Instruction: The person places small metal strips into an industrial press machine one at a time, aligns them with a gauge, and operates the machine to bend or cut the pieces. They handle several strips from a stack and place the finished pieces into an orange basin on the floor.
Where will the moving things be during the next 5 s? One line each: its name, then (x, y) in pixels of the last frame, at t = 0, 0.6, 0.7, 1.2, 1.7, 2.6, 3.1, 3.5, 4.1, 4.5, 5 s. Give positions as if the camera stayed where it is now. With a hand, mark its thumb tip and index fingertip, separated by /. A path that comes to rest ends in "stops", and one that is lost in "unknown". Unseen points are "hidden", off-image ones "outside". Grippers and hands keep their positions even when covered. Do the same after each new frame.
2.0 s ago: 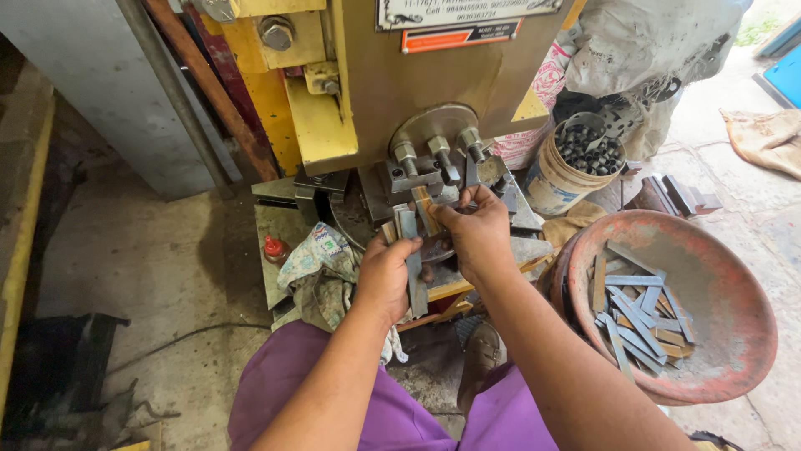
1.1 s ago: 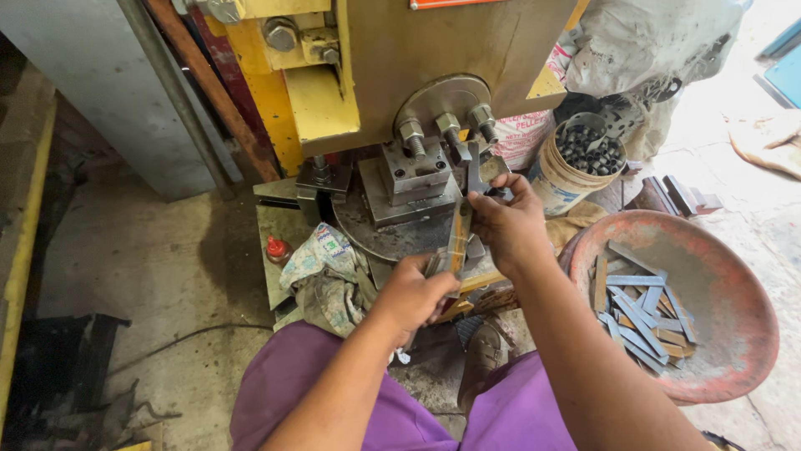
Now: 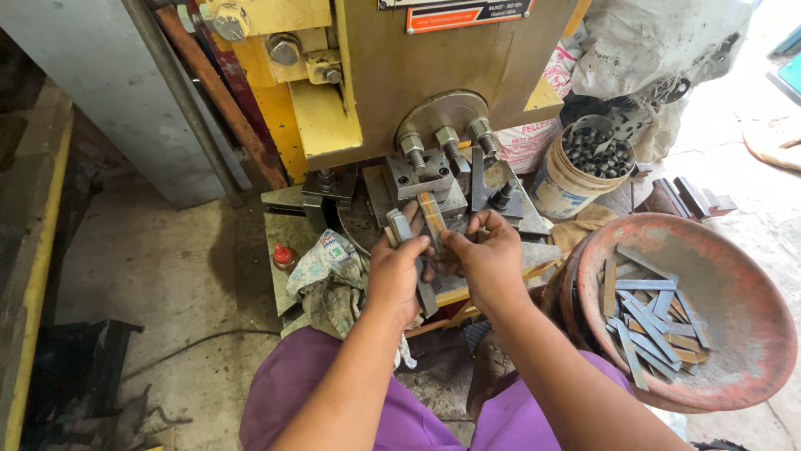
blue-grey metal strip: (412, 259) (412, 262) (413, 261) (410, 263) (424, 256) (439, 251) (449, 245) (440, 235) (435, 227) (436, 225) (435, 220)
rusty orange metal strip: hidden hidden hidden hidden (416, 268) (418, 254) (410, 267) (409, 266) (408, 266) (410, 264) (417, 238)
left hand: (423, 243)/(416, 210) (420, 240)/(420, 207) (419, 240)/(419, 208) (410, 235)/(414, 216) (414, 255)/(412, 228) (425, 252)/(428, 234) (419, 255)/(424, 226) (417, 253)/(423, 226) (417, 247)/(420, 222) (418, 248)/(421, 220) (445, 236)/(447, 247)
right hand: (446, 229)/(470, 227) (446, 218)/(470, 216) (446, 219)/(470, 216) (453, 206)/(474, 208) (442, 221)/(463, 208) (459, 305)/(473, 271) (460, 266)/(474, 250) (449, 245)/(471, 232) (437, 223)/(459, 209) (439, 222)/(463, 209) (471, 207)/(486, 201)

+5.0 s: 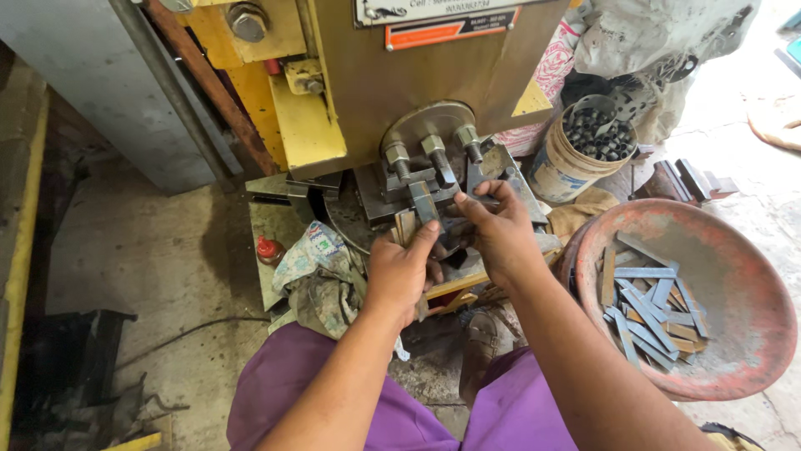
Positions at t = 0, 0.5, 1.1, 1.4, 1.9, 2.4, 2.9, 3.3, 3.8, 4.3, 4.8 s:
blue-grey metal strip: (425, 209) (458, 264) (433, 224) (421, 211) (421, 210) (425, 211) (437, 220) hidden hidden hidden hidden
rusty orange metal strip: (407, 228) (407, 239) (406, 253) (402, 258) (403, 260) (404, 261) (418, 251) (425, 247) (426, 226) (436, 229) (423, 216)
grey metal strip: hidden hidden hidden hidden hidden hidden (406, 265) (412, 261) (413, 251) (411, 232) (402, 228)
grey rust-streaked metal strip: hidden hidden hidden hidden hidden hidden (399, 278) (405, 277) (406, 268) (400, 245) (390, 242)
left hand: (436, 225)/(438, 237) (443, 291)/(444, 295) (415, 231)/(419, 232) (410, 235)/(414, 222) (412, 238)/(413, 217) (388, 236)/(405, 220) (411, 243)/(418, 229) (417, 241)/(423, 221) (415, 241)/(420, 212) (417, 252)/(424, 213) (421, 239)/(418, 212)
right hand: (462, 195)/(478, 189) (469, 198)/(485, 183) (450, 239)/(467, 227) (423, 210)/(449, 195) (426, 209)/(453, 194) (430, 203)/(455, 196) (452, 226)/(474, 213) (695, 388)/(719, 361) (454, 259)/(459, 235) (459, 258)/(474, 237) (434, 223)/(453, 205)

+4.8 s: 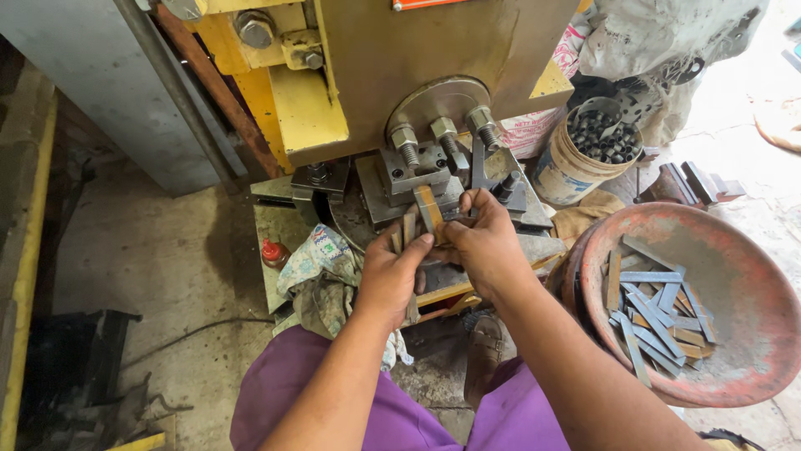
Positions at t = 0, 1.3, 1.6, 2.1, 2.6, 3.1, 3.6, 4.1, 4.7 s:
rusty orange metal strip: (431, 215) (427, 210) (451, 242) (465, 270) (444, 239) (429, 234) (428, 230) (425, 213) (426, 212)
grey metal strip: (409, 228) (403, 227) (402, 231) (401, 239) (400, 245) (396, 246) (399, 240) stops
left hand: (428, 238)/(425, 212) (431, 225)/(435, 227) (469, 275)/(470, 274) (448, 298)/(455, 291) (424, 238)/(425, 238) (428, 245)/(422, 224) (427, 238)/(420, 216) (421, 234)/(416, 208) (423, 233)/(418, 210)
right hand: (442, 223)/(460, 205) (467, 209)/(481, 204) (480, 193)/(494, 184) (485, 216)/(498, 202) (461, 264)/(481, 248) (443, 266)/(461, 247) (444, 255)/(468, 241) (435, 217)/(463, 204) (434, 215)/(464, 203)

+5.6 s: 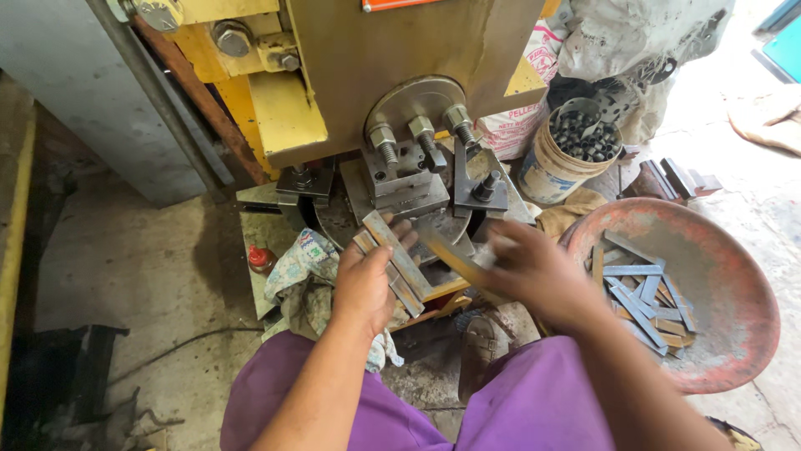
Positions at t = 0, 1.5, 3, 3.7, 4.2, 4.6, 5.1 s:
grey metal strip: (398, 254) (419, 258) (423, 234) (415, 220) (414, 219) (417, 216) (417, 222)
grey rust-streaked metal strip: (389, 274) (419, 276) (394, 244) (388, 242) (388, 244) (392, 240) (388, 251)
left hand: (389, 248)/(390, 215) (401, 248)/(403, 236) (419, 242)/(415, 222) (411, 235)/(408, 213) (411, 235)/(411, 214) (408, 228)/(416, 240) (436, 248)/(434, 263)
right hand: (489, 278)/(497, 241) (450, 273)/(465, 262) (447, 249)/(470, 242) (423, 215)/(448, 206) (421, 215)/(446, 209) (433, 205)/(456, 209) (444, 199)/(459, 197)

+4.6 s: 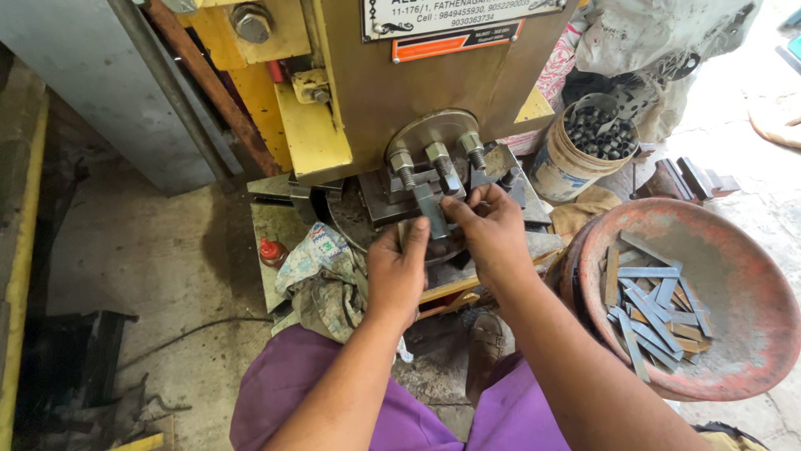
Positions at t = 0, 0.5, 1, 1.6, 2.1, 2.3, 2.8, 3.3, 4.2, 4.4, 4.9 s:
grey rust-streaked metal strip: (404, 234) (400, 245) (395, 256) (423, 240) (404, 235) (404, 236) (404, 237) (400, 236) (422, 272) (431, 273) (438, 231)
left hand: (421, 223)/(429, 235) (449, 244)/(447, 259) (408, 223)/(412, 208) (438, 232)/(436, 215) (421, 227)/(429, 218) (421, 229)/(427, 221) (421, 227)/(427, 218) (419, 224)/(425, 217) (384, 224)/(417, 214) (390, 226)/(424, 214) (435, 241)/(448, 219)
right hand: (447, 200)/(471, 204) (459, 194)/(474, 192) (471, 237)/(488, 222) (460, 238)/(486, 231) (436, 207)/(460, 198) (434, 208)/(458, 199) (435, 207)/(458, 200) (449, 199)/(466, 192) (692, 377)/(720, 350) (519, 329)/(528, 315) (458, 254)/(486, 249)

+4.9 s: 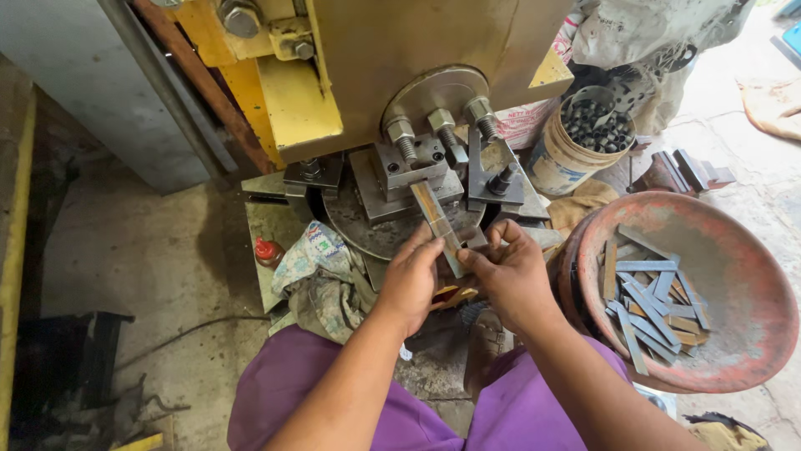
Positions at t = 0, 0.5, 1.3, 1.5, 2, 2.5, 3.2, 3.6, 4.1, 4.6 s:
grey rust-streaked metal strip: (439, 227) (430, 209) (436, 208) (429, 202) (462, 233) (451, 220) (427, 208) stops
left hand: (437, 237)/(450, 215) (430, 232)/(440, 204) (425, 221)/(445, 216) (443, 220)/(451, 229) (439, 253)/(443, 266) (441, 238)/(436, 202) (427, 236)/(417, 201) (429, 235)/(416, 200) (425, 235)/(416, 201) (408, 225)/(411, 206)
right hand: (460, 250)/(488, 244) (443, 215)/(472, 208) (464, 205)/(487, 208) (478, 195)/(496, 202) (500, 199)/(517, 184) (469, 252)/(483, 235) (438, 215)/(461, 202) (436, 212)/(461, 199) (436, 208)/(460, 197) (445, 194)/(461, 188)

